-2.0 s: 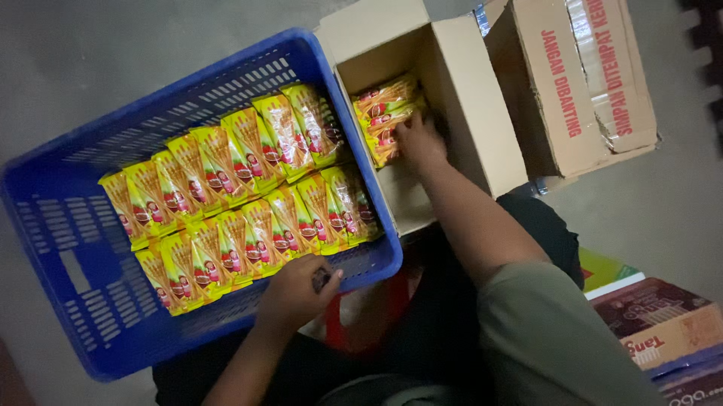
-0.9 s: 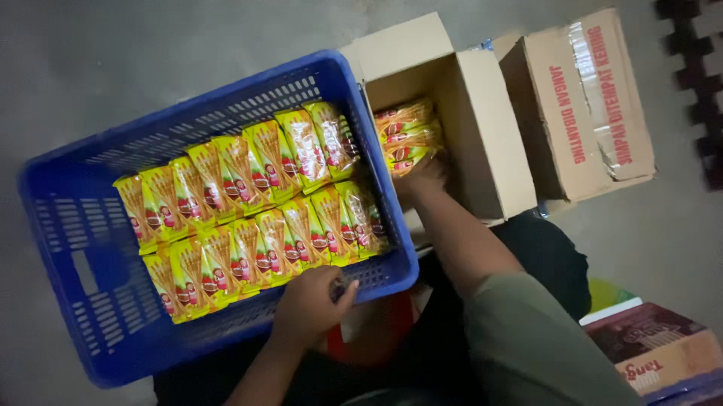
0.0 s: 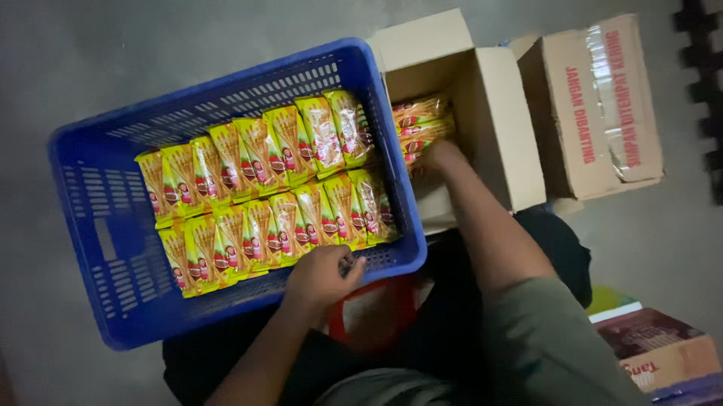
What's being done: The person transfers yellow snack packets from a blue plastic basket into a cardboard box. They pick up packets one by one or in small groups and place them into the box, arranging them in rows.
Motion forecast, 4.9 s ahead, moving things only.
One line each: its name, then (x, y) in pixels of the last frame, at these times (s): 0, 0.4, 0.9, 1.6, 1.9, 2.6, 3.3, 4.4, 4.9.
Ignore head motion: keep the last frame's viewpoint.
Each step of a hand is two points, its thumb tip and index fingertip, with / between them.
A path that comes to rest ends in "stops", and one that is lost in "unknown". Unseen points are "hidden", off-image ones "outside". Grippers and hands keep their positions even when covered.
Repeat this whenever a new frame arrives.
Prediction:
blue plastic basket: (237, 197) (234, 206) (224, 217) (229, 209) (225, 207) (215, 212) (226, 244) (293, 195) (279, 193)
yellow snack packet: (232, 161) (232, 161) (232, 161) (232, 161) (229, 150) (212, 161) (384, 248) (448, 171) (427, 172)
left hand: (362, 261)/(348, 269) (358, 265)/(351, 270) (337, 270)/(334, 277) (240, 165)/(222, 152) (252, 165)/(225, 155) (227, 184)/(214, 178) (371, 278)/(371, 243) (406, 292)/(404, 264) (408, 287)/(404, 260)
right hand: (420, 160)/(431, 155) (412, 160)/(403, 166) (404, 179)/(406, 167) (405, 175)/(409, 177) (404, 172)/(408, 177) (398, 171)/(400, 167) (414, 270)/(390, 225) (477, 167)/(478, 167) (447, 165)/(444, 163)

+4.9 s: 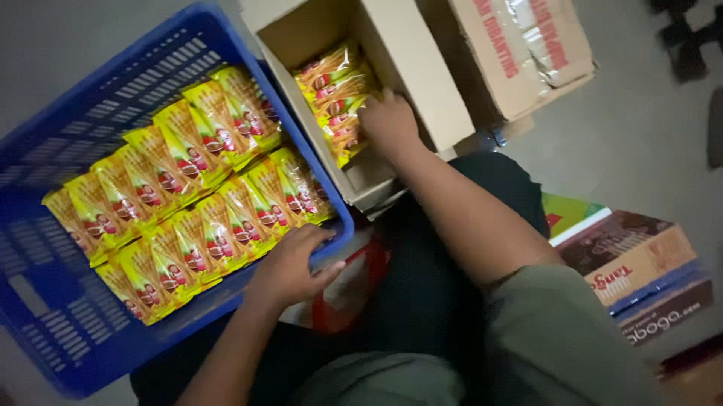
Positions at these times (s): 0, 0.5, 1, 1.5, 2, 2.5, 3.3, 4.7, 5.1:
blue plastic basket: (164, 203) (149, 195) (147, 195) (137, 194) (140, 198) (142, 194) (137, 196) (118, 241) (126, 239)
left hand: (340, 265)/(335, 236) (340, 262)/(332, 236) (337, 262)/(331, 237) (336, 259)/(328, 235) (335, 263)/(329, 238) (337, 262)/(328, 236) (332, 262)/(327, 238) (299, 284)/(301, 252) (174, 167)/(147, 170)
right hand: (368, 120)/(366, 119) (365, 130)/(362, 128) (366, 132)/(362, 138) (348, 152)/(349, 144) (352, 140)/(359, 138) (360, 145)/(373, 133) (358, 143)/(361, 131) (285, 108)/(300, 111) (273, 117)/(292, 121)

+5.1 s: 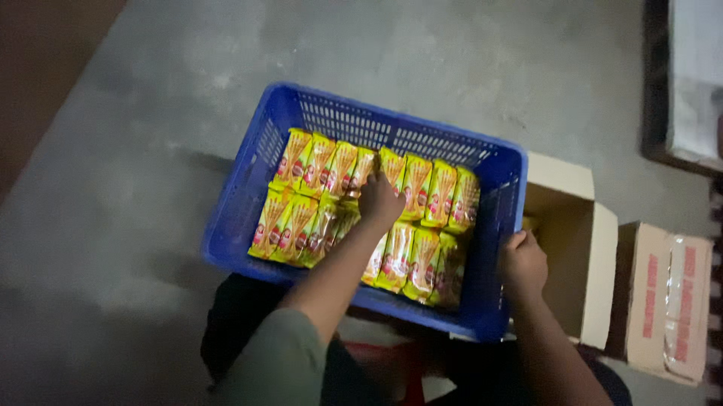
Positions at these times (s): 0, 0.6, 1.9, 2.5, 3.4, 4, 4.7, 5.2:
blue plastic basket: (368, 210) (364, 205) (409, 247) (401, 216) (407, 199) (399, 199) (402, 196) (407, 195)
yellow snack packet: (390, 175) (388, 176) (506, 349) (536, 293) (491, 297) (505, 297) (490, 299) (491, 300)
left hand: (408, 195)/(383, 180) (392, 200)/(376, 188) (487, 369)/(525, 312) (426, 344)/(446, 311) (422, 332)/(444, 308) (416, 335)/(434, 310) (421, 327)/(437, 309) (426, 323)/(443, 307)
right hand: (522, 233)/(514, 240) (520, 230)/(514, 235) (518, 369)/(525, 343) (554, 314)/(565, 297) (490, 305)/(488, 301) (500, 318)/(478, 299) (485, 301)/(482, 265) (476, 300)/(481, 259)

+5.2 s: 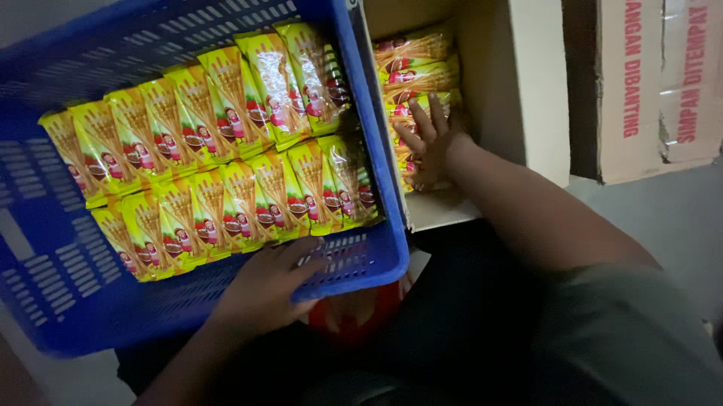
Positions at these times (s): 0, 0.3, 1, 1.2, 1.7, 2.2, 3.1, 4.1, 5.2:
blue plastic basket: (186, 156) (183, 160) (135, 205) (132, 212) (138, 208) (131, 204) (94, 338) (151, 248) (168, 184)
yellow snack packet: (237, 98) (237, 98) (237, 98) (237, 98) (237, 98) (235, 88) (277, 284) (463, 179) (404, 55)
left hand: (315, 294)/(330, 262) (315, 293)/(328, 262) (317, 290)/(312, 268) (322, 296)/(314, 271) (224, 159)/(211, 144) (266, 123)/(230, 110) (257, 342)/(245, 292) (328, 326)/(328, 264) (327, 305)/(331, 276)
right hand: (414, 176)/(395, 127) (408, 181)/(397, 125) (387, 138)/(379, 119) (384, 139)/(385, 120) (376, 139)/(384, 125) (379, 140)/(384, 143) (374, 271)/(368, 235) (522, 207)/(515, 168) (432, 57)/(426, 49)

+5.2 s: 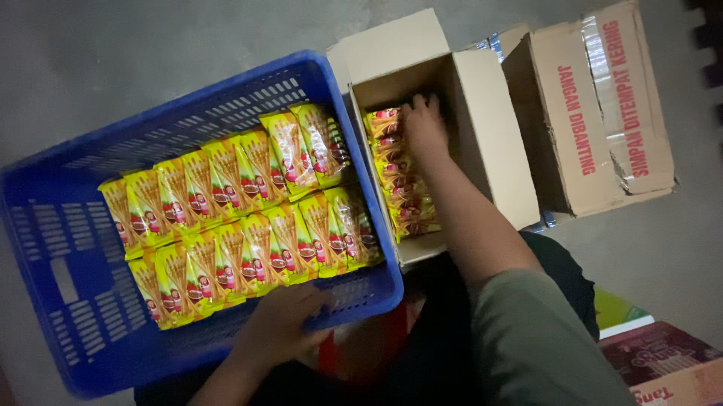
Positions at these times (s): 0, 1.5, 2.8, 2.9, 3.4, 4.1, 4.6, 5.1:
blue plastic basket: (201, 226) (195, 233) (222, 217) (215, 221) (212, 220) (209, 218) (179, 269) (179, 269)
yellow snack packet: (289, 152) (289, 152) (289, 152) (285, 142) (266, 149) (254, 248) (311, 341) (384, 294)
left hand: (331, 333)/(333, 306) (326, 329)/(325, 306) (309, 162)/(286, 143) (316, 167)/(285, 147) (279, 176)/(247, 158) (253, 283)/(238, 256) (296, 362)/(291, 323) (359, 373)/(323, 294)
right hand: (415, 122)/(409, 117) (375, 134)/(396, 124) (384, 185)/(385, 183) (382, 175)/(384, 167) (379, 176)/(380, 172) (373, 178)/(374, 174) (346, 356)/(321, 308) (435, 304)/(422, 279)

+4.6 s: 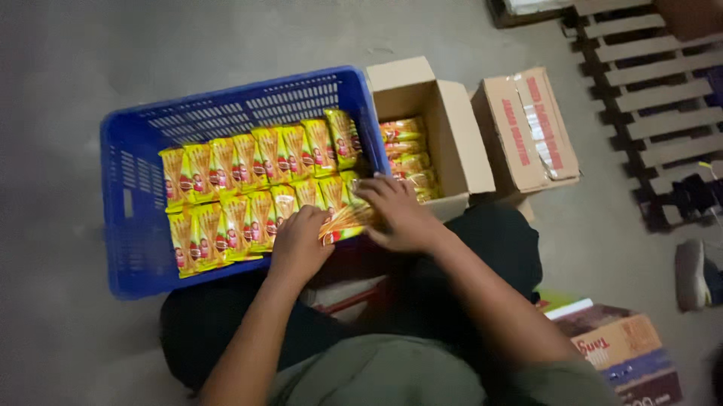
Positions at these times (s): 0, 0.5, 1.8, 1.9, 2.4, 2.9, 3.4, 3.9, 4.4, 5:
blue plastic basket: (246, 185) (246, 185) (258, 168) (258, 168) (256, 168) (251, 171) (253, 179) stops
yellow snack packet: (346, 222) (394, 209) (401, 141) (402, 141) (401, 148) (401, 149) (404, 142) stops
left hand: (329, 247)/(329, 218) (379, 242)/(358, 187) (358, 243)/(357, 224) (358, 244)/(357, 226) (359, 246)/(357, 225) (356, 243)/(350, 228) (358, 242)/(349, 231) (323, 176)/(324, 177) (356, 136)/(335, 136) (338, 157)/(309, 140)
right hand: (369, 234)/(357, 195) (427, 222)/(419, 200) (394, 160)/(405, 143) (386, 159)/(409, 136) (381, 155)/(416, 142) (381, 156)/(413, 140) (396, 151)/(382, 162) (390, 146)/(388, 156) (392, 150)/(391, 157) (392, 150)/(394, 153)

